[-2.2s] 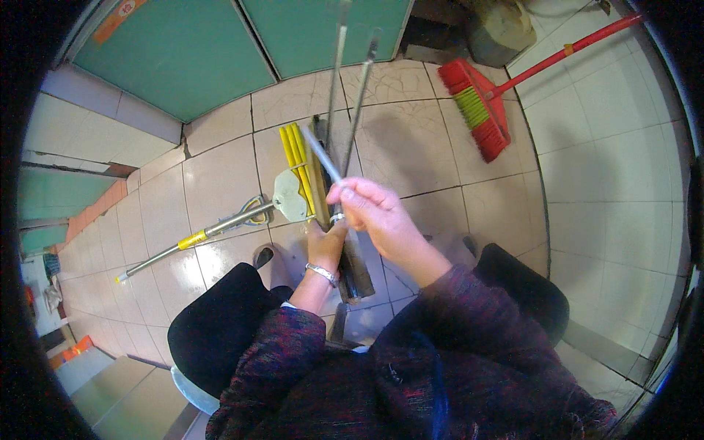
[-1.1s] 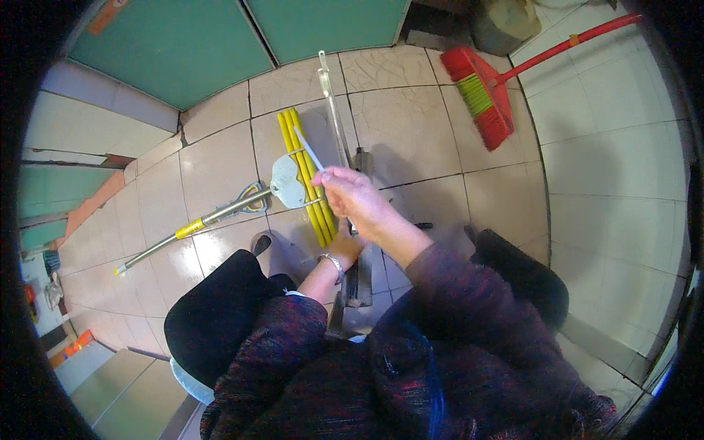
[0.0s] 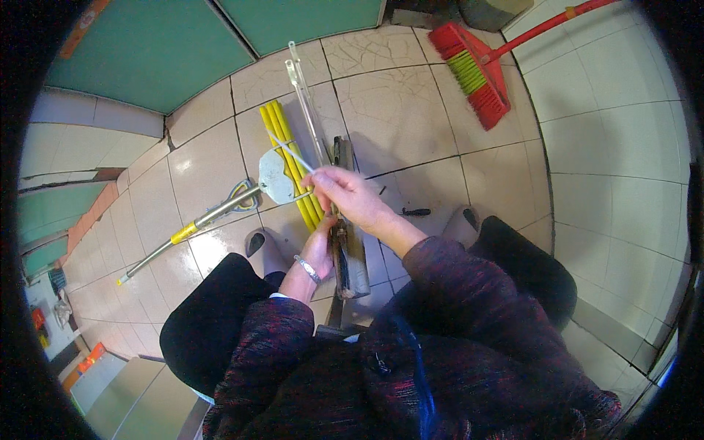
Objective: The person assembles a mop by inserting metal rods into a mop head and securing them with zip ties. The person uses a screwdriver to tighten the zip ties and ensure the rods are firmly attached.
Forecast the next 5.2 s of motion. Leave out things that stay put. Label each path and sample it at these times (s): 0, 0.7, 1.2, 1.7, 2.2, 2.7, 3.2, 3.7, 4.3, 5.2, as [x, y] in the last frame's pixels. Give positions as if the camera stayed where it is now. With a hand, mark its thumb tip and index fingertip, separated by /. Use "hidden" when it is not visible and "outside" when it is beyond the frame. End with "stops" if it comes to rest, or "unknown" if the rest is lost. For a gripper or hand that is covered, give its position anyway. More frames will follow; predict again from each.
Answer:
sponge mop head with metal rods: [350, 229] [351, 228] [342, 192] [351, 201] [334, 152] [419, 120] [392, 134] [391, 142] [395, 146] [403, 144]
white zip tie: [297, 158] [316, 139] [296, 188] [280, 173] [218, 175] [387, 286] [214, 198] [220, 182] [201, 178] [203, 173]
left hand: [332, 213]/[345, 212] [344, 221]/[348, 209] [351, 235]/[349, 218] [353, 227]/[352, 215] [332, 197]/[315, 151] [359, 211]/[351, 151] [319, 202]/[338, 188] [311, 199]/[330, 186] [342, 230]/[346, 211] [348, 243]/[347, 223]
right hand: [315, 178]/[303, 185] [321, 167]/[312, 170] [301, 200]/[293, 207] [291, 186]/[283, 187] [430, 128]/[419, 102] [395, 167]/[363, 148] [389, 163]/[365, 150] [389, 165]/[368, 157] [394, 167]/[376, 148] [401, 163]/[383, 147]

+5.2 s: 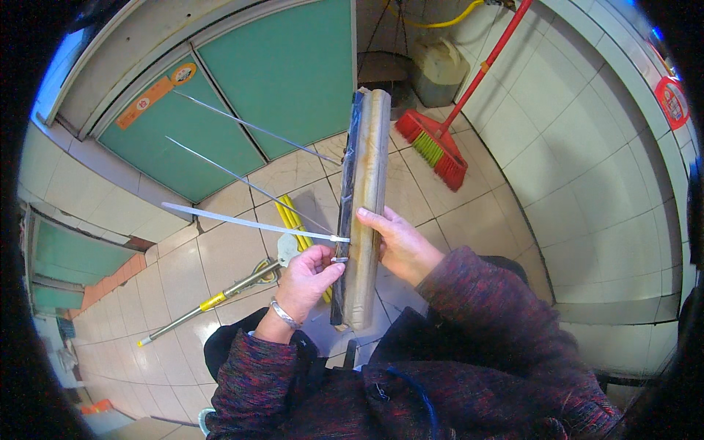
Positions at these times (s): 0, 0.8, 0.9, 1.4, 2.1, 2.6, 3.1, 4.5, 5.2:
white zip tie: [255, 224] [256, 237] [262, 248] [261, 273] [253, 251] [251, 224] [258, 210] [254, 187] [243, 225]
left hand: [342, 267]/[341, 257] [331, 259]/[334, 254] [331, 262]/[333, 256] [338, 264]/[339, 254] [333, 258]/[338, 245] [332, 253]/[339, 242] [338, 261]/[340, 246] [332, 259]/[331, 248] [328, 259]/[327, 251]

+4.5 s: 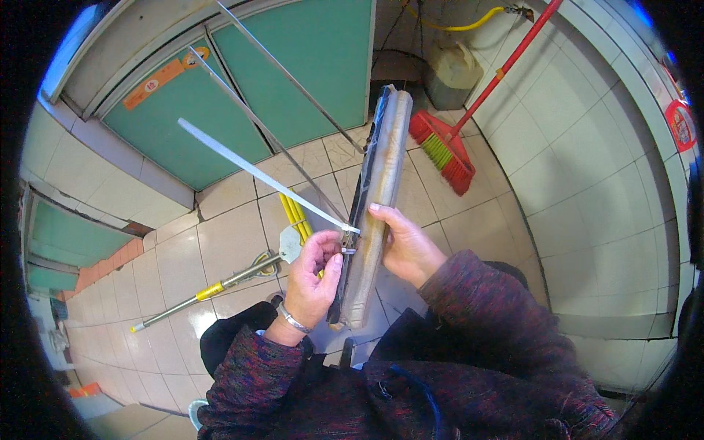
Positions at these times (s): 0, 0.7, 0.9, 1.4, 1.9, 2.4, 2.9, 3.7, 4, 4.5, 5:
sponge mop head with metal rods: [376, 198] [377, 196] [378, 194] [370, 209] [376, 194] [374, 190] [366, 182] [367, 198] [365, 209] [364, 208] [361, 204]
white zip tie: [264, 178] [251, 217] [251, 220] [286, 149] [249, 211] [243, 239] [267, 275] [264, 210] [265, 202] [261, 218] [253, 222]
right hand: [375, 207]/[367, 204] [372, 209]/[367, 202] [373, 209]/[366, 200] [369, 212]/[357, 218] [372, 208]/[361, 205] [370, 210]/[362, 200] [364, 212]/[358, 192] [368, 206]/[363, 198] [368, 211]/[361, 208] [364, 216]/[357, 209] [364, 214]/[353, 207]

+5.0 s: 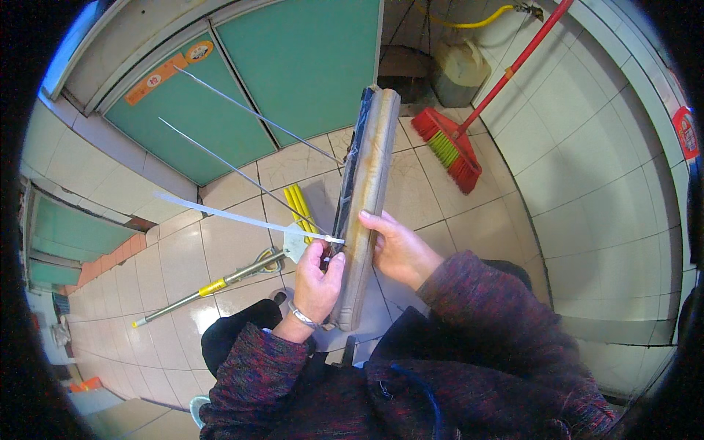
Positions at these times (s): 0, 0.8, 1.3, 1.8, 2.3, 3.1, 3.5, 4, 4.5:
sponge mop head with metal rods: [362, 205] [362, 209] [367, 212] [366, 207] [360, 205] [342, 246] [317, 243] [329, 248] [305, 226]
white zip tie: [251, 221] [248, 213] [283, 168] [281, 191] [257, 246] [301, 163] [275, 180] [336, 177] [374, 160]
black-handled screwdriver: hidden hidden hidden hidden hidden [415, 274] [405, 271] [409, 269] [364, 213]
left hand: [342, 257]/[337, 252] [339, 260]/[331, 250] [352, 265]/[341, 247] [335, 251]/[341, 246] [334, 252]/[334, 247] [332, 249]/[346, 257] [310, 235]/[320, 246] [332, 253]/[334, 257] [330, 252]/[314, 239]
right hand: [365, 215]/[354, 207] [361, 218]/[352, 212] [370, 216]/[354, 220] [368, 217]/[348, 216] [358, 223]/[343, 217] [383, 219]/[377, 226] [415, 270]/[417, 267] [414, 275]/[415, 268] [382, 206]/[378, 210]

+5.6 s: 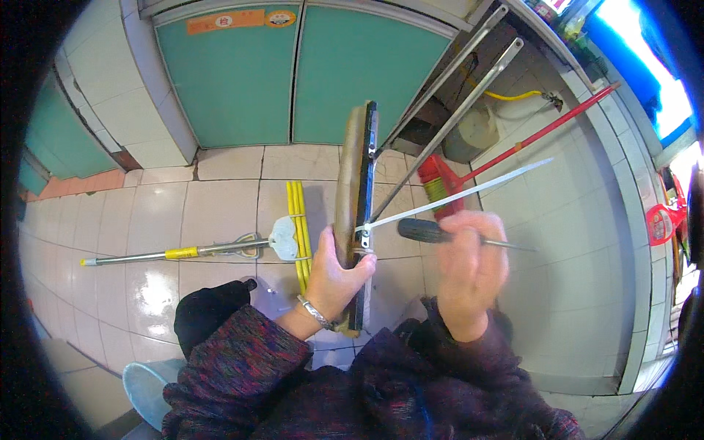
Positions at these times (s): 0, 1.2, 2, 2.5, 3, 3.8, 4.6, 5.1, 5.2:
sponge mop head with metal rods: [355, 214] [364, 214] [384, 267] [420, 212] [391, 259] [398, 217] [380, 211] [387, 209] [393, 211]
white zip tie: [456, 196] [452, 206] [410, 193] [407, 184] [423, 161] [390, 164] [309, 134] [465, 260] [471, 269]
black-handled screwdriver: [440, 233] [443, 234] [451, 221] [454, 250] [459, 234] [433, 247] [430, 250] [419, 255] [419, 255]
left hand: [372, 259]/[344, 229] [378, 261]/[360, 237] [384, 287]/[378, 278] [391, 302]/[392, 276] [393, 274]/[388, 253] [388, 262]/[372, 208] [365, 251]/[355, 215] [377, 270]/[368, 208] [380, 273]/[368, 207]
right hand: [429, 223]/[427, 218] [430, 228]/[423, 225] [414, 220]/[402, 209] [411, 207]/[397, 206] [428, 194]/[408, 187] [422, 220]/[409, 220] [412, 262]/[407, 246] [413, 267]/[406, 258] [413, 267]/[409, 254]

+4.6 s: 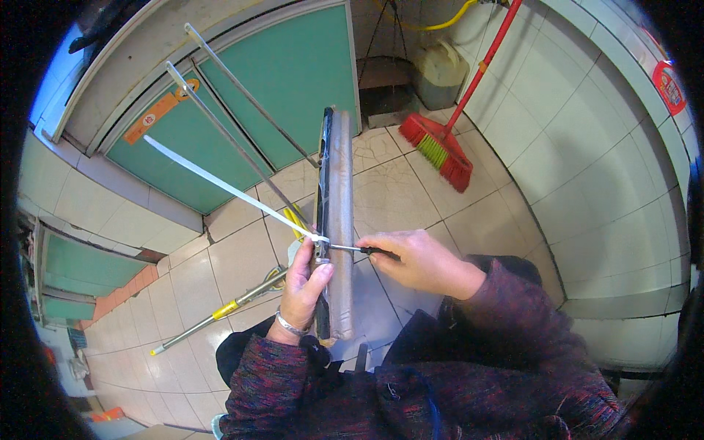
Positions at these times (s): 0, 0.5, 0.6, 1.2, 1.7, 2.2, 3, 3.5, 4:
sponge mop head with metal rods: [333, 220] [333, 218] [337, 219] [333, 220] [330, 245] [333, 269] [333, 273] [338, 278] [334, 255]
white zip tie: [233, 191] [438, 234] [447, 243] [439, 248] [294, 174] [294, 201] [301, 219] [318, 223] [305, 207]
black-handled screwdriver: [372, 251] [373, 255] [373, 254] [375, 253] [378, 245] [436, 266] [410, 273] [418, 283] [418, 283]
left hand: [329, 267]/[316, 233] [347, 280]/[315, 226] [350, 282]/[313, 226] [353, 285]/[312, 229] [328, 263]/[316, 245] [324, 259]/[325, 259] [320, 265]/[334, 274] [328, 277]/[341, 289] [330, 270]/[331, 266]
right hand: [378, 259]/[367, 245] [385, 262]/[378, 254] [386, 261]/[379, 249] [382, 257]/[375, 245] [387, 250]/[382, 241] [439, 266]/[439, 264] [414, 273]/[412, 267] [384, 292]/[380, 287] [384, 281]/[385, 282]

